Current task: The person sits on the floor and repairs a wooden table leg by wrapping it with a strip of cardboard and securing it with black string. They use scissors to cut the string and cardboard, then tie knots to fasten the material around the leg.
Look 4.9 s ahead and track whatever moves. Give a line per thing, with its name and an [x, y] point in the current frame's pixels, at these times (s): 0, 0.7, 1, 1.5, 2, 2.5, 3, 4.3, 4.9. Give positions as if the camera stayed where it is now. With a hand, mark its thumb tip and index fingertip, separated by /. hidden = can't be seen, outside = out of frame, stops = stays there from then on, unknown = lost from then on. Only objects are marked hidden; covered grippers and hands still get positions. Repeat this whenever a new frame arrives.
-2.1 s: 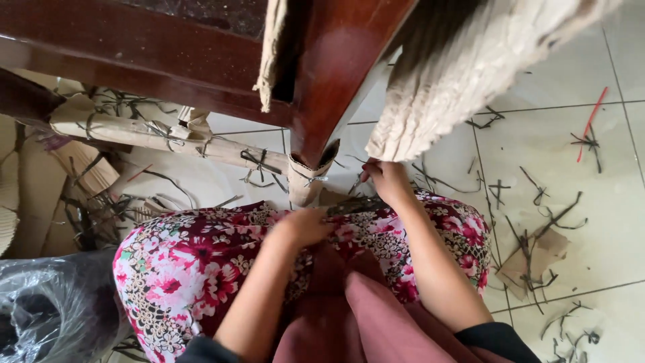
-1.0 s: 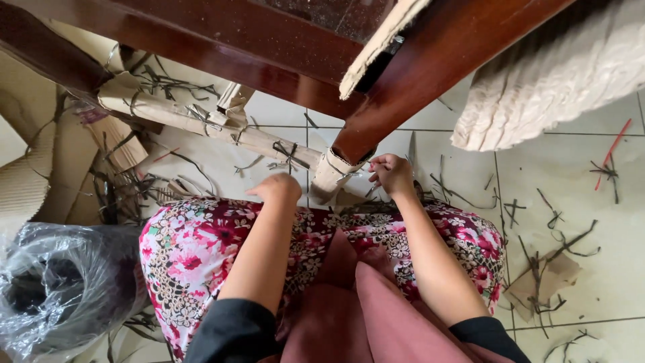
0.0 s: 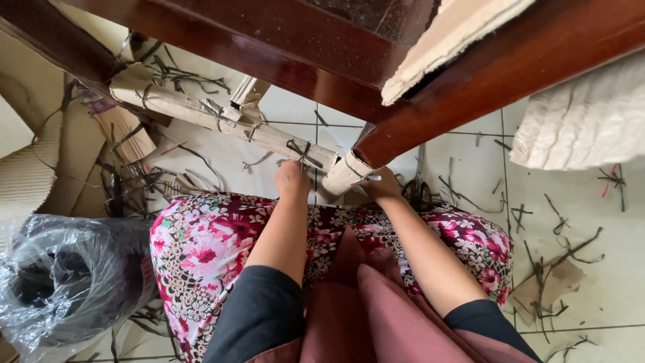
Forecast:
black string piece: [363, 182] [354, 182] [339, 190] [353, 199] [362, 203] [355, 198] [348, 196] [340, 189] [340, 191]
left hand: [303, 173]/[301, 175] [295, 177]/[292, 173] [304, 193]/[310, 193] [345, 216]/[354, 212] [355, 202]/[365, 203] [349, 200]/[354, 197] [341, 198]/[345, 197] [324, 199]/[324, 202] [327, 199]/[327, 202]
right hand: [354, 181]/[360, 183] [358, 180]/[364, 180] [362, 186]/[361, 178] [354, 203]/[354, 203] [360, 212]/[362, 212] [357, 200]/[360, 200] [349, 205]/[346, 207] [390, 181]/[389, 177] [365, 190]/[363, 187]

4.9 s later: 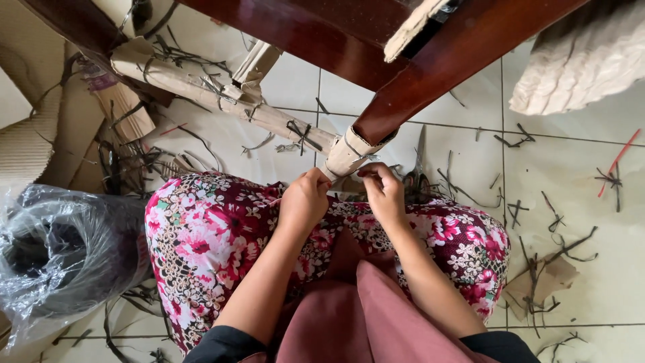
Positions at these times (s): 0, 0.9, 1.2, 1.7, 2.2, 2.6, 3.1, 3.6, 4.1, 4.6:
black string piece: [338, 176] [340, 179] [340, 177] [337, 173] [341, 179] [347, 178] [351, 177] [355, 185] [352, 177] [354, 179]
left hand: [324, 184]/[324, 187] [326, 184]/[326, 185] [328, 182]/[326, 183] [318, 175]/[319, 180] [341, 193]/[331, 181] [342, 183]/[344, 182] [348, 178]/[344, 183] [352, 182]/[350, 179] stops
right hand: [363, 177]/[361, 174] [356, 181]/[356, 180] [348, 192]/[346, 194] [369, 180]/[356, 186] [361, 174]/[348, 180] [359, 180]/[350, 183] [354, 186]/[351, 184] [358, 191]/[353, 193] [359, 176]/[359, 175] [357, 181]/[357, 177]

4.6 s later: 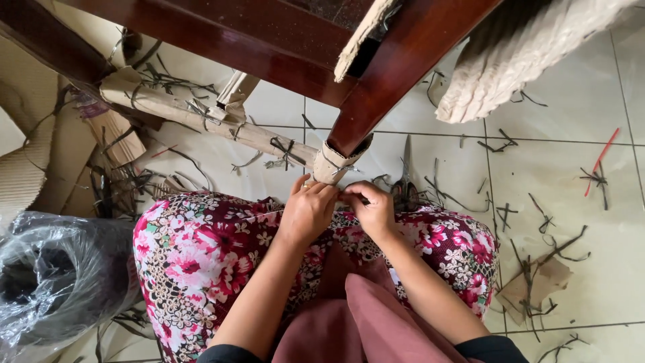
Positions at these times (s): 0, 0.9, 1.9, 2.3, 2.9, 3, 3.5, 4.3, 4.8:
scissors with black and red handles: [405, 177] [405, 177] [405, 177] [405, 177] [405, 177] [405, 177] [406, 174] [460, 166] [426, 188]
black string piece: [340, 192] [325, 190] [328, 191] [327, 195] [327, 189] [327, 190] [334, 193] stops
left hand: [336, 194]/[335, 194] [325, 199]/[310, 176] [324, 200]/[307, 188] [328, 199]/[304, 185] [304, 192]/[288, 189] [306, 192]/[291, 186] [344, 245]/[343, 242] [367, 223]/[374, 209] [356, 230]/[353, 215]
right hand: [343, 193]/[342, 190] [336, 200]/[331, 195] [335, 197]/[328, 196] [335, 200]/[329, 195] [353, 182]/[360, 177] [350, 195]/[357, 185] [399, 194]/[402, 196] [423, 180]/[437, 171] [419, 213]/[424, 193]

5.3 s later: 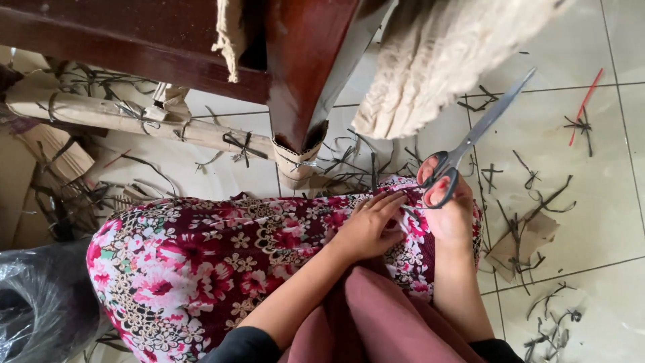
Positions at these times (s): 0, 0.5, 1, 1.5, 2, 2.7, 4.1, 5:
scissors with black and red handles: [462, 149] [456, 145] [376, 189] [369, 196] [361, 196] [349, 204] [344, 172] [344, 172]
left hand: [402, 239]/[406, 196] [331, 213]/[322, 219] [297, 183]/[309, 172] [294, 184]/[299, 181] [298, 194]/[308, 199] [298, 203]/[310, 207] [269, 302]/[266, 280] [76, 208]/[56, 198]
right hand: [439, 180]/[434, 163] [459, 178]/[451, 169] [408, 221]/[401, 212] [395, 220]/[390, 211] [381, 222]/[382, 212] [361, 222]/[365, 222] [272, 238]/[262, 232] [121, 306]/[128, 255]

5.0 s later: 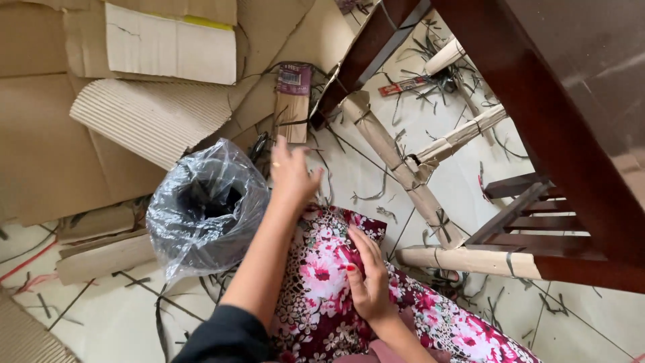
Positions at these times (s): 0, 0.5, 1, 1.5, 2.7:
black string piece: hidden [301, 144] [301, 135] [383, 259] [476, 271]
left hand: [321, 172]/[309, 154] [290, 138]/[254, 137] [302, 138]/[309, 128] [371, 259]/[369, 270] [432, 285]/[444, 264]
right hand: [352, 268]/[350, 232] [359, 265]/[357, 232] [349, 236]/[351, 210] [370, 253]/[374, 233] [488, 262]/[495, 265]

